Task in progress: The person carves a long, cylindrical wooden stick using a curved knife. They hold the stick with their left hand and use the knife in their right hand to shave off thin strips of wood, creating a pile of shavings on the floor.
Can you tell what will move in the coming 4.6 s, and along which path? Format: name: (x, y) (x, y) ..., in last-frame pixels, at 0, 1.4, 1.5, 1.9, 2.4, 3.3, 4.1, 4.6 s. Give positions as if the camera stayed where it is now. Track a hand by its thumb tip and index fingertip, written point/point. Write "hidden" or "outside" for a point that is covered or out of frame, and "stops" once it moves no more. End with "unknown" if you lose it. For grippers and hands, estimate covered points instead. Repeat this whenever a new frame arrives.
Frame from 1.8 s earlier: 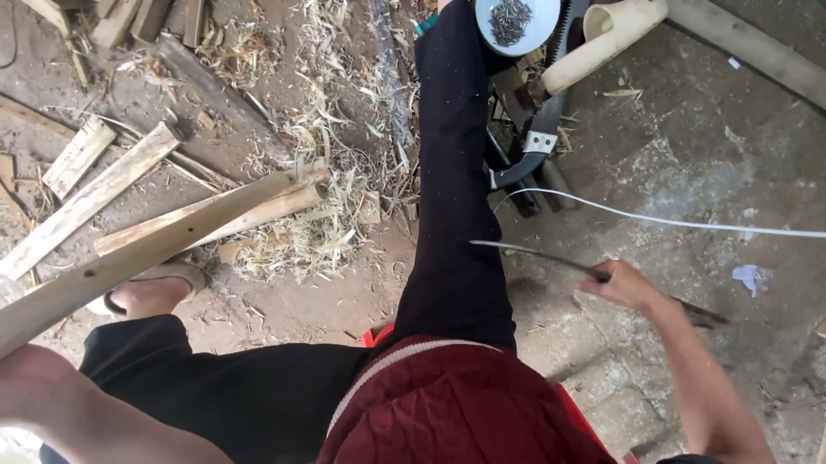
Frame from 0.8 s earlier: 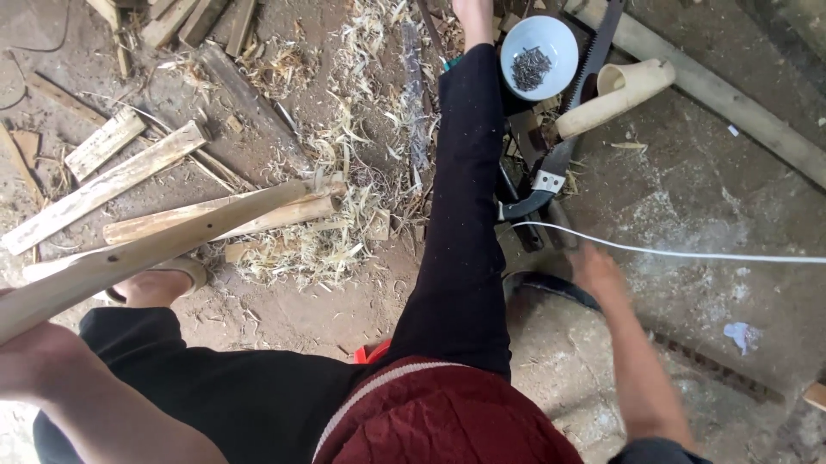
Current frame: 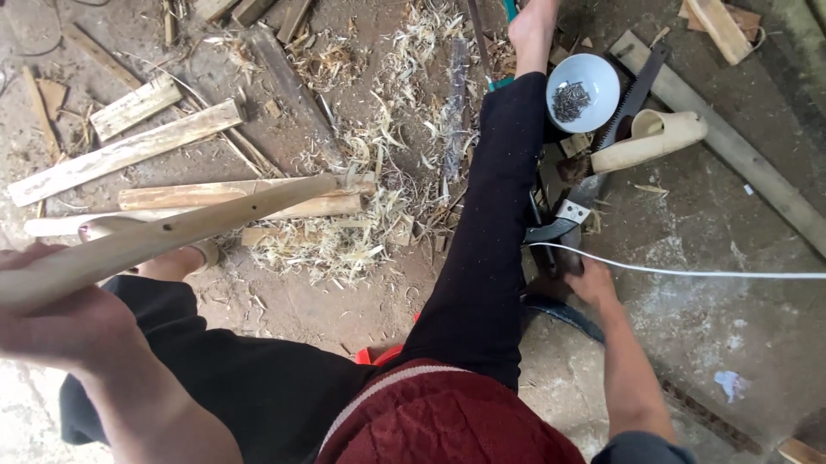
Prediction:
long cylindrical wooden stick with dark knots: (142, 241) (102, 276) (87, 278) (96, 261) (116, 256) (110, 254) (112, 266) (102, 293)
straight flat-bladed knife: (569, 251) (445, 263) (415, 257) (324, 208) (346, 208) (271, 207) (306, 205) (323, 203)
left hand: outside/(47, 263) outside/(6, 267) outside outside/(8, 274) (37, 275)/(36, 270) (37, 267)/(29, 272) (53, 270)/(38, 272) (45, 270)/(20, 286)
right hand: (570, 278)/(583, 262) (478, 314)/(469, 300) (415, 268)/(413, 261) (345, 238)/(356, 246) (343, 242)/(347, 247) (325, 232)/(329, 238) (336, 230)/(337, 235) (339, 231)/(350, 238)

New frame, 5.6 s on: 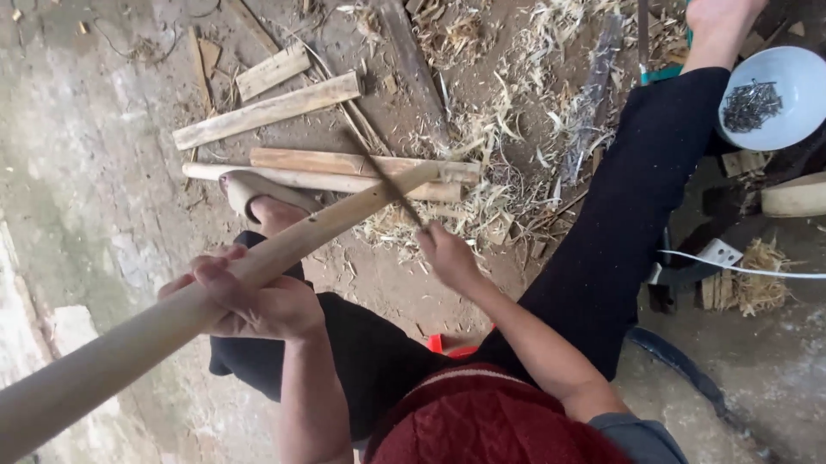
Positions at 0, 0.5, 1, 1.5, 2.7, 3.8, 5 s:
long cylindrical wooden stick with dark knots: (232, 284) (217, 301) (194, 317) (195, 332) (309, 263) (243, 277) (249, 288)
straight flat-bladed knife: (394, 189) (475, 186) (450, 199) (477, 255) (428, 206) (430, 210) (456, 210)
left hand: (193, 266)/(172, 277) (186, 289)/(182, 285) (216, 270)/(202, 285) (244, 280)/(226, 299) (267, 259)/(256, 255) (219, 246)/(211, 259) (231, 256)/(213, 266)
right hand: (420, 232)/(427, 236) (470, 213)/(476, 227) (445, 237)/(451, 246) (479, 259)/(487, 263) (459, 259)/(463, 258) (448, 253)/(458, 256) (452, 249)/(465, 246)

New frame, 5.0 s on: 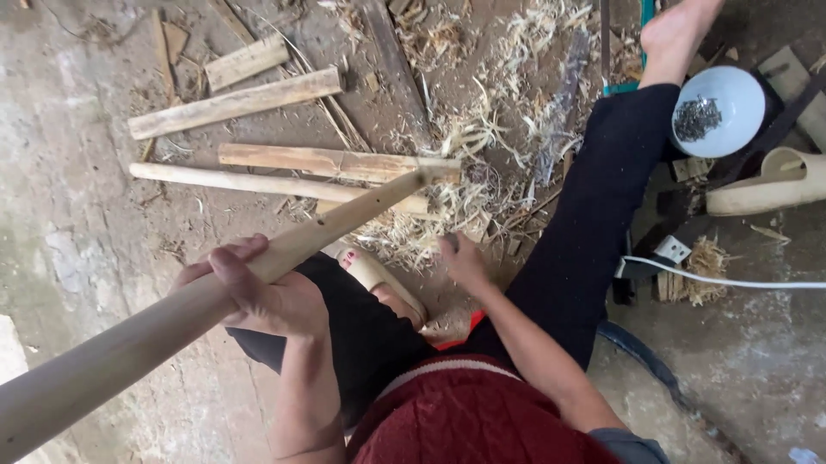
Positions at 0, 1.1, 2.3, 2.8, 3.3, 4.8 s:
long cylindrical wooden stick with dark knots: (235, 284) (219, 285) (219, 283) (208, 291) (204, 296) (198, 285)
straight flat-bladed knife: (436, 206) (436, 195) (439, 198) (433, 196) (401, 194) (433, 191)
left hand: (215, 247)/(192, 258) (175, 257)/(171, 266) (183, 251)/(174, 268) (193, 271)/(190, 265) (191, 283)/(167, 268) (180, 263)/(158, 269)
right hand: (433, 245)/(444, 242) (436, 233)/(448, 231) (438, 237)/(443, 245) (437, 231)/(445, 247) (412, 232)/(419, 246) (434, 232)/(438, 240)

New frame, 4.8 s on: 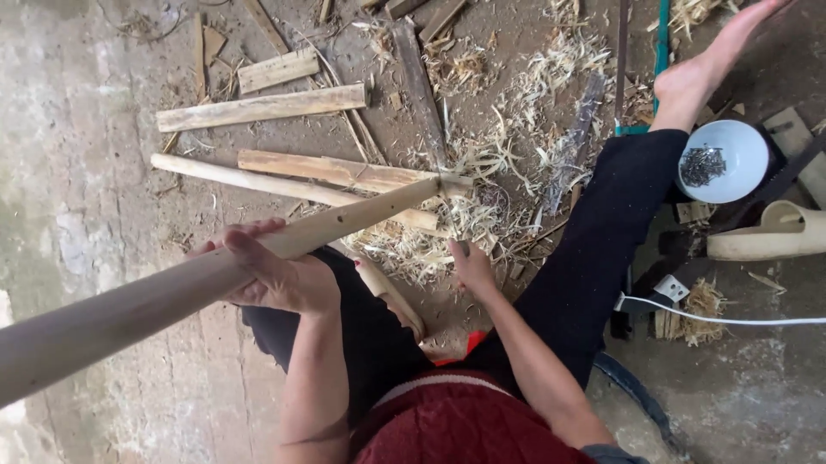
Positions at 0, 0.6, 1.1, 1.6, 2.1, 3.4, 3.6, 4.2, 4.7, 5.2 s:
long cylindrical wooden stick with dark knots: (239, 262) (241, 262) (238, 261) (237, 263) (247, 263) (251, 271) (244, 252) (271, 243) (262, 257) (255, 242)
straight flat-bladed knife: (448, 206) (382, 216) (427, 207) (425, 206) (388, 224) (442, 201) (439, 204) (420, 204) (448, 208) (398, 209)
left hand: (228, 238)/(204, 243) (238, 229)/(206, 241) (240, 223)/(204, 246) (240, 229)/(204, 244) (248, 228)/(211, 242) (261, 234)/(221, 242) (247, 232)/(216, 230) (268, 208)/(233, 218) (271, 212)/(236, 227) (245, 242)/(203, 223)
right hand: (446, 245)/(448, 254) (408, 261)/(422, 255) (429, 254)/(443, 254) (429, 261)/(442, 257) (418, 271)/(435, 259) (443, 242)/(457, 243) (444, 244)/(459, 241) (429, 248)/(442, 254) (440, 245)/(448, 252) (418, 258)/(426, 267)

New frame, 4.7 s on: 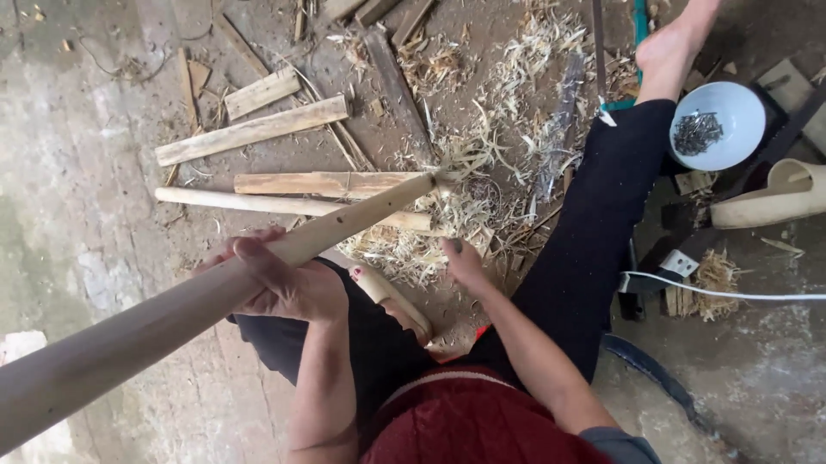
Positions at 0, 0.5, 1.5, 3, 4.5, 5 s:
long cylindrical wooden stick with dark knots: (239, 280) (230, 267) (237, 240) (228, 242) (243, 243) (234, 233)
straight flat-bladed knife: (443, 206) (391, 213) (397, 212) (433, 202) (437, 201) (430, 196)
left hand: (242, 236)/(212, 254) (217, 268)/(177, 254) (209, 199)/(173, 235) (211, 204)/(163, 247) (217, 201)/(181, 242) (208, 203)/(154, 240)
right hand: (438, 245)/(449, 250) (415, 261)/(426, 268) (423, 255)/(432, 268) (445, 239)/(449, 256) (440, 231)/(443, 243) (437, 231)/(438, 250)

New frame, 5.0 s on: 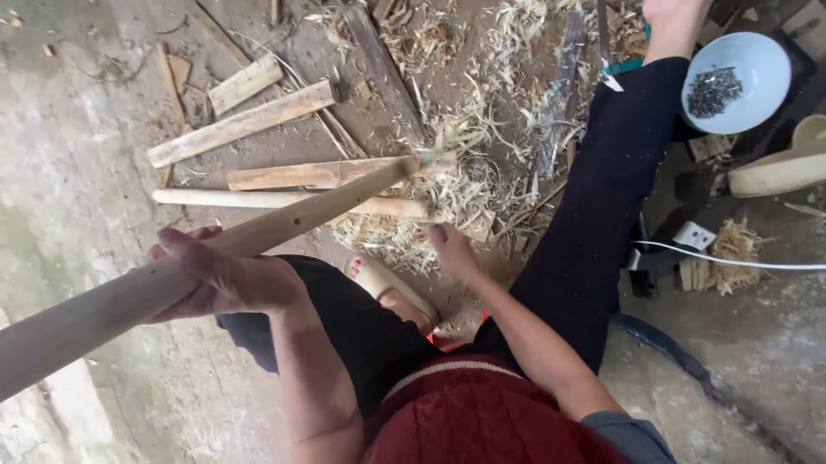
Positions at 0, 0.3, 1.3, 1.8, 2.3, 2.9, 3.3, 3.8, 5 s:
long cylindrical wooden stick with dark knots: (200, 264) (205, 266) (217, 278) (210, 281) (201, 281) (215, 275) (230, 265) (228, 269) (235, 255)
straight flat-bladed knife: (423, 191) (411, 188) (400, 192) (429, 185) (437, 180) (422, 183) (390, 192) (444, 182) (435, 179)
left hand: (166, 239)/(120, 281) (178, 244)/(135, 269) (192, 247)/(154, 273) (189, 250)/(162, 268) (143, 281)/(143, 261) (138, 306)/(144, 277) (164, 294)/(171, 264) (165, 285)/(168, 264) (193, 249)/(185, 248)
right hand: (433, 227)/(437, 246) (431, 225)/(434, 239) (423, 229)/(427, 236) (442, 218)/(442, 232) (445, 215)/(453, 232) (439, 224)/(445, 237) (426, 241)/(431, 243) (448, 223)/(455, 225) (443, 214)/(445, 231)

